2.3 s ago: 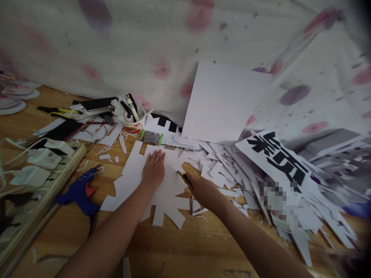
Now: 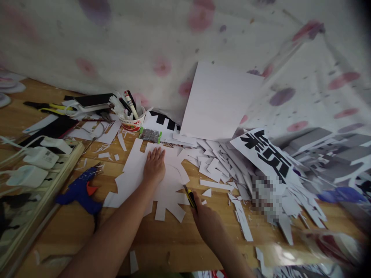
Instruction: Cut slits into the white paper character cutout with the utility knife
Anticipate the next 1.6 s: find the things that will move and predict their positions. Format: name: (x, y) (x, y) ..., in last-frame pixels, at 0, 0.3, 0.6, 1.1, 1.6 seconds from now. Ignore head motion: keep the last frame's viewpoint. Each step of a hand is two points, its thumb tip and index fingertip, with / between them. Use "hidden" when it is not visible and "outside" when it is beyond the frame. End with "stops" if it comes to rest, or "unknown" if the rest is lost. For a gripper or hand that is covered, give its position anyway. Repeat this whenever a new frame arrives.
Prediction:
white paper character cutout: (155, 183) (155, 183) (156, 179) (159, 182) (179, 156)
yellow and black utility knife: (191, 199) (210, 198) (209, 183) (227, 196) (227, 196)
left hand: (162, 160)/(164, 151) (163, 159)/(164, 151) (151, 158)/(152, 149) (139, 161)/(138, 152) (159, 149)/(157, 140)
right hand: (194, 207)/(194, 192) (209, 203)/(206, 188) (210, 187)/(209, 177) (182, 168)/(184, 161) (206, 165)/(200, 167)

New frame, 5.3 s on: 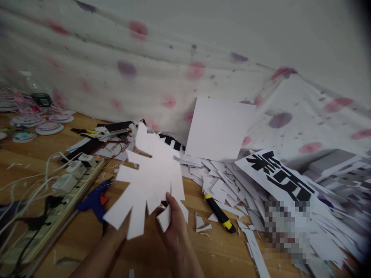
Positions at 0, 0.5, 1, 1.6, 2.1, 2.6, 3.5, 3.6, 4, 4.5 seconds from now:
white paper character cutout: hidden (166, 170) (184, 170) (175, 161) (164, 160) (163, 167) (158, 158) (157, 158) (157, 158) (159, 162)

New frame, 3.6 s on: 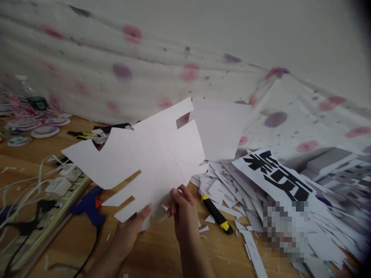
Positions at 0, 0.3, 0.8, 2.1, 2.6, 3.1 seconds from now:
white paper character cutout: (151, 159) (151, 159) (153, 164) (154, 182) (155, 185) (152, 183)
left hand: (150, 206)/(140, 193) (151, 203)/(141, 192) (151, 204)/(142, 191) (147, 206)/(144, 197) (146, 205)/(142, 197) (142, 209)/(138, 199)
right hand: (173, 188)/(173, 187) (172, 189)/(176, 189) (174, 191)/(178, 192) (283, 241)/(311, 246) (274, 240)/(301, 237) unknown

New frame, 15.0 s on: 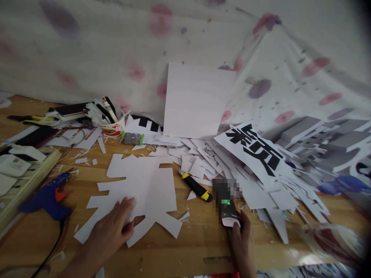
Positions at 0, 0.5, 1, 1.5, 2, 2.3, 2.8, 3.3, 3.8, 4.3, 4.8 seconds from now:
left hand: (127, 218)/(135, 201) (129, 219)/(133, 202) (131, 219)/(134, 204) (131, 219)/(135, 206) (132, 219)/(136, 206) (132, 218)/(135, 206) (131, 219)/(136, 207) (131, 219)/(135, 207) (132, 221)/(138, 213) (74, 231)/(81, 223) (118, 223)/(120, 208)
right hand: (235, 221)/(239, 210) (238, 215)/(238, 201) (234, 210)/(228, 194) (234, 219)/(232, 203) (231, 216)/(228, 201) (225, 195)/(235, 188) (214, 189)/(230, 178) (214, 190)/(228, 181) (207, 187)/(220, 176) (102, 200)/(104, 188) (187, 182)/(192, 176)

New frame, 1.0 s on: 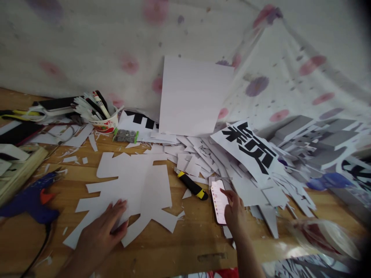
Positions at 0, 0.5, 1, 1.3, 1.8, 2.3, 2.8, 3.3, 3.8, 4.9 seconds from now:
white paper character cutout: (132, 191) (132, 191) (132, 191) (132, 191) (132, 191) (132, 191) (132, 191) (132, 191) (130, 193) (127, 178)
yellow and black utility knife: (192, 185) (192, 185) (192, 185) (192, 185) (192, 185) (192, 185) (192, 185) (192, 185) (188, 182) (157, 198)
left hand: (123, 221)/(127, 205) (123, 221)/(128, 208) (125, 221)/(128, 207) (124, 220)/(128, 208) (123, 220)/(128, 208) (124, 220)/(128, 208) (124, 223)/(131, 215) (59, 237)/(66, 228) (109, 225)/(111, 210) (117, 212)/(124, 201)
right hand: (228, 208)/(223, 193) (228, 217)/(227, 201) (225, 214)/(223, 199) (220, 194)/(229, 186) (209, 188)/(225, 176) (209, 188)/(223, 179) (202, 186)/(215, 174) (91, 203)/(94, 189) (183, 181)/(187, 175) (150, 193)/(150, 195)

